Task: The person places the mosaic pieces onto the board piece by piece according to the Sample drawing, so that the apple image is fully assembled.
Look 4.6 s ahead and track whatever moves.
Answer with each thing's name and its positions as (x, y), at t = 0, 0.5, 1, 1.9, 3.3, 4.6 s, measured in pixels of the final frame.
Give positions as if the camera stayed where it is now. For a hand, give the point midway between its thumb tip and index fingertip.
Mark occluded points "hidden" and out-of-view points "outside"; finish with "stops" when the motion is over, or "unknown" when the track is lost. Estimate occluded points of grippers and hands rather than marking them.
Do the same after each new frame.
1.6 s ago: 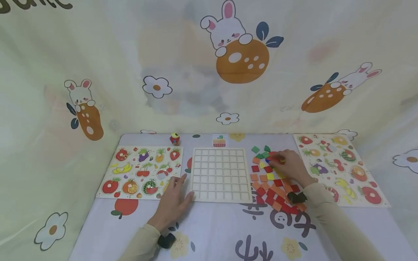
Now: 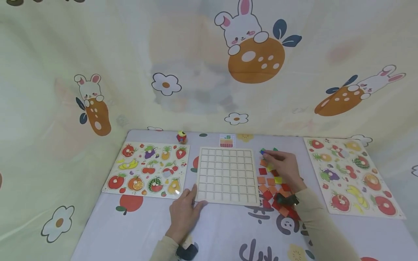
blue mosaic piece: (263, 152) (237, 154) (227, 156) (219, 159) stops
right hand: (269, 152) (244, 154) (234, 156) (226, 160) (274, 147) (279, 148)

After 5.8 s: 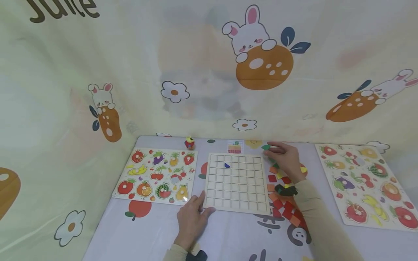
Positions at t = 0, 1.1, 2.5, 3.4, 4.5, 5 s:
green mosaic piece: (266, 147) (237, 156) (235, 159) stops
green mosaic piece: (273, 158) (273, 158) (273, 158) hidden (271, 158) (265, 151)
right hand: (271, 146) (243, 155) (242, 157) (275, 151) (276, 156) (270, 150)

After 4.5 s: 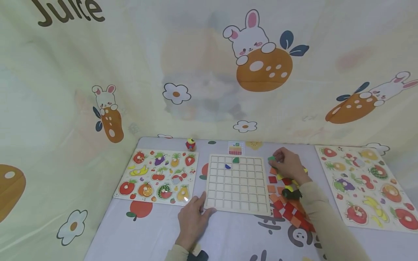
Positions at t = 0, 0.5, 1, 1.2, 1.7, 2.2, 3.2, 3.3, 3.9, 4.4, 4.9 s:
green mosaic piece: (272, 159) (265, 153) (250, 154) (246, 156) (243, 160) stops
right hand: (277, 157) (270, 151) (256, 153) (252, 155) (249, 159) (250, 158) (286, 161) (286, 162) (287, 165) (279, 164) (279, 164)

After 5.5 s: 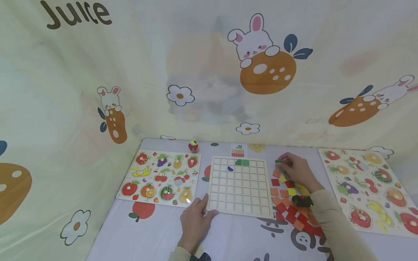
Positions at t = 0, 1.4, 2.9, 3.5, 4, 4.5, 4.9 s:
green mosaic piece: (278, 162) (251, 162) (245, 169) stops
green mosaic piece: (287, 170) (287, 170) (287, 170) (287, 170) (287, 172) (285, 168) (273, 165)
right hand: (282, 161) (258, 158) (252, 166) (286, 166) (291, 171) (288, 167) (276, 163)

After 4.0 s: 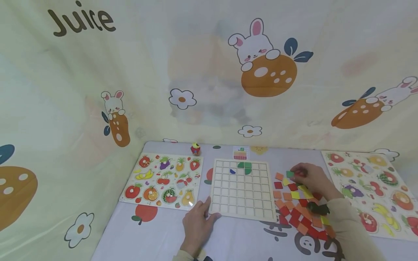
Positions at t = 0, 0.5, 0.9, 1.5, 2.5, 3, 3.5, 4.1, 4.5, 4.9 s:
green mosaic piece: (290, 174) (288, 171) (276, 168) (252, 165) (240, 171) stops
yellow mosaic piece: (310, 177) (310, 177) (310, 177) (310, 177) (310, 177) (310, 177) (310, 177) (309, 177) (303, 172) (291, 166)
right hand: (294, 173) (290, 169) (278, 166) (259, 163) (247, 169) (251, 167) (296, 164) (313, 177) (306, 170) (293, 164)

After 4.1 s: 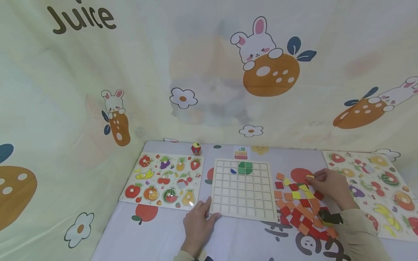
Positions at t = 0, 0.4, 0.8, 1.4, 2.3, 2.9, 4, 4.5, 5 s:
yellow mosaic piece: (310, 177) (305, 172) (292, 166) (268, 161) (241, 163) (223, 173) (219, 176) stops
right hand: (315, 177) (307, 170) (294, 164) (273, 159) (248, 161) (230, 169) (225, 172) (229, 172) (275, 177)

